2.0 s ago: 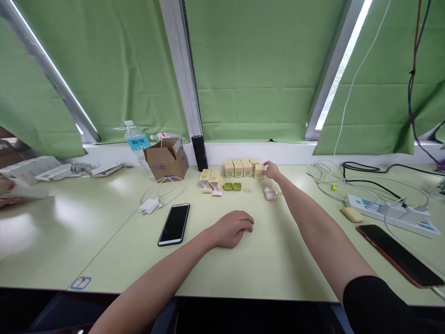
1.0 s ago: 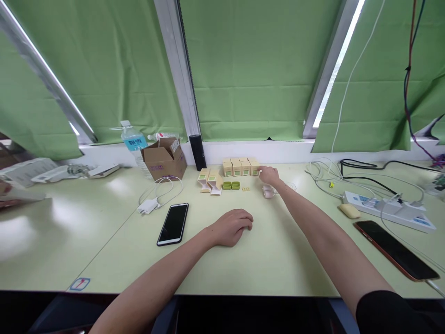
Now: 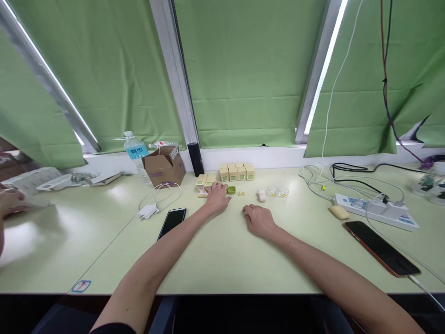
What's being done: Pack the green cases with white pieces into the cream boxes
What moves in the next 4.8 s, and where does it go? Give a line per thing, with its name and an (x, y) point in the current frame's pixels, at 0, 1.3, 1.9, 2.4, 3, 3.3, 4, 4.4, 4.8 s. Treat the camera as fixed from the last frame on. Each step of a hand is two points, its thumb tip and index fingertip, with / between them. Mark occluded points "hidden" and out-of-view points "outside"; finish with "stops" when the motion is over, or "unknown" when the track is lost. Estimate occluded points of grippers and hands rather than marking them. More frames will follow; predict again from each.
green case base: (232, 190) (232, 214) (230, 208) (231, 208) (232, 207) (234, 208) (236, 213) stops
small yellow insert: (243, 194) hidden (242, 205) (244, 206) (245, 207) (241, 208) (238, 212) stops
left hand: (230, 198)/(229, 189) (231, 221)/(234, 210) (230, 216)/(232, 204) (232, 215)/(228, 204) (230, 210)/(234, 200) (231, 211)/(235, 201) (235, 216)/(239, 206) stops
right hand: (248, 216)/(245, 214) (246, 195)/(242, 194) (242, 206)/(246, 207) (244, 201)/(248, 203) (244, 204)/(245, 202) (243, 207)/(241, 205) (242, 211)/(237, 214) (243, 211)/(237, 216) (241, 213)/(238, 218)

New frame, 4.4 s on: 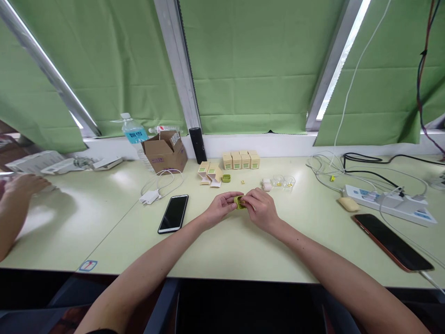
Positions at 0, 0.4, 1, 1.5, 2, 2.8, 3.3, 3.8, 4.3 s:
left hand: (239, 206)/(244, 196) (240, 207)/(244, 198) (237, 201)/(240, 192) (238, 199)/(235, 195) (239, 198)/(235, 201) (240, 207)/(237, 190) stops
right hand: (247, 200)/(241, 204) (244, 202)/(241, 207) (246, 202)/(239, 197) (244, 202)/(241, 190) (243, 204)/(239, 193) (243, 205)/(239, 194) (244, 204)/(236, 199) (244, 202)/(235, 198) (245, 203)/(236, 202)

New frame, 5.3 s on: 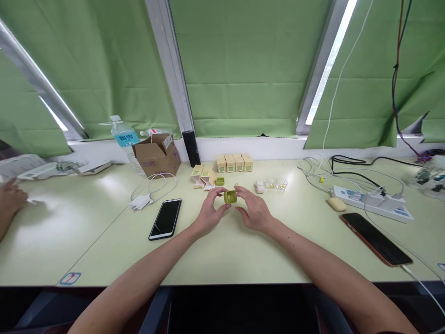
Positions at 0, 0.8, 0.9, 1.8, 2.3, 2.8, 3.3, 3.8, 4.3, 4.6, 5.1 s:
white piece: (260, 189) (260, 189) (260, 189) (238, 197) (238, 200) (236, 201) (234, 201) (232, 205) stops
right hand: (240, 205)/(233, 194) (264, 191)/(260, 189) (264, 191)/(260, 188) (237, 197)/(235, 195) (236, 199)/(233, 199) (235, 198)/(232, 201) (233, 199)/(229, 204) (238, 206)/(229, 200) (236, 208)/(229, 200) (235, 209)/(229, 200) (237, 206)/(231, 199)

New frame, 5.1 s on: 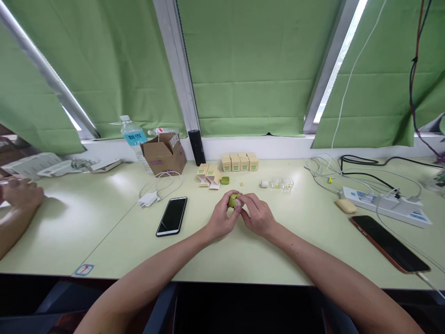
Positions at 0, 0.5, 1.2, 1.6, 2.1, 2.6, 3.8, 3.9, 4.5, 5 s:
green case base: (232, 200) (232, 202) (232, 200) (232, 200) (230, 199) (231, 198) (228, 192) (228, 192) (222, 189) (231, 194)
white piece: (238, 204) (237, 205) (237, 203) (237, 203) (233, 200) (233, 199) (232, 191) (232, 192) (227, 189) hidden
clear plastic cover: (275, 185) (275, 185) (275, 185) (275, 185) (275, 185) (275, 185) (277, 183) (277, 183) (243, 198) (239, 209)
left hand: (240, 206)/(240, 193) (240, 204)/(239, 196) (241, 202)/(240, 195) (240, 202)/(239, 194) (238, 203)/(240, 193) (239, 202)/(240, 193) (228, 196)/(228, 186) (228, 196)/(228, 186) (226, 194)/(223, 182) (234, 200)/(229, 184)
right hand: (243, 205)/(236, 198) (242, 208)/(236, 202) (241, 207)/(235, 202) (241, 207)/(234, 200) (238, 208)/(235, 192) (240, 205)/(233, 194) (279, 188)/(274, 185) (280, 188)/(275, 186) (246, 201)/(244, 198) (239, 215)/(237, 196)

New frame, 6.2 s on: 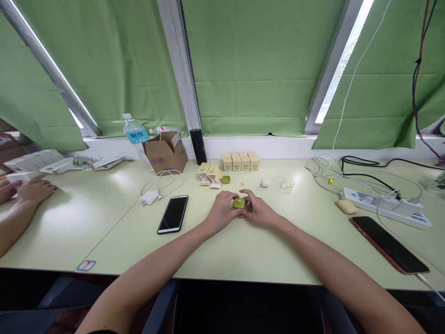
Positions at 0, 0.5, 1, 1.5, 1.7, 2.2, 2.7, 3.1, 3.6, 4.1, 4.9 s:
open cream box: (214, 173) (214, 173) (214, 173) (214, 173) (214, 173) (218, 179) (220, 178) (218, 178) (236, 147) (272, 168) (243, 185)
left hand: (244, 212)/(240, 201) (230, 203)/(234, 199) (225, 198)/(227, 195) (218, 173)/(209, 168) (219, 173)/(211, 165) (220, 171)/(211, 169) (221, 172)/(213, 170) (219, 173)/(212, 173) (219, 162)/(212, 150) (246, 188)/(242, 167) (239, 195)/(239, 183)
right hand: (240, 214)/(238, 194) (244, 214)/(241, 196) (243, 214)/(240, 203) (244, 214)/(241, 203) (244, 213)/(240, 203) (244, 214)/(239, 203) (243, 214)/(239, 202) (243, 215)/(238, 202) (245, 205)/(243, 184) (248, 198)/(244, 179) (247, 196)/(245, 182)

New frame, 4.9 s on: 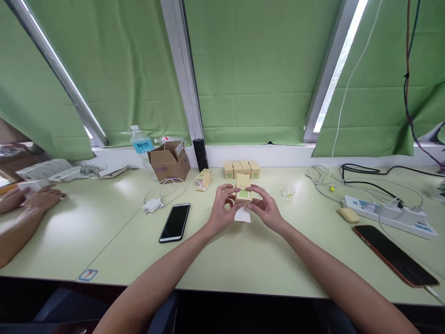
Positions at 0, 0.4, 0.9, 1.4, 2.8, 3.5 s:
open cream box: (243, 195) (246, 195) (246, 194) (244, 195) (239, 193) (232, 199)
left hand: (241, 203)/(240, 191) (241, 210)/(243, 187) (244, 206)/(240, 188) (240, 201)/(236, 191) (244, 207)/(234, 193) (230, 204)/(228, 187)
right hand: (248, 204)/(246, 190) (250, 201)/(250, 187) (252, 202)/(249, 189) (248, 210)/(245, 192) (243, 214)/(238, 196) (248, 219)/(244, 211)

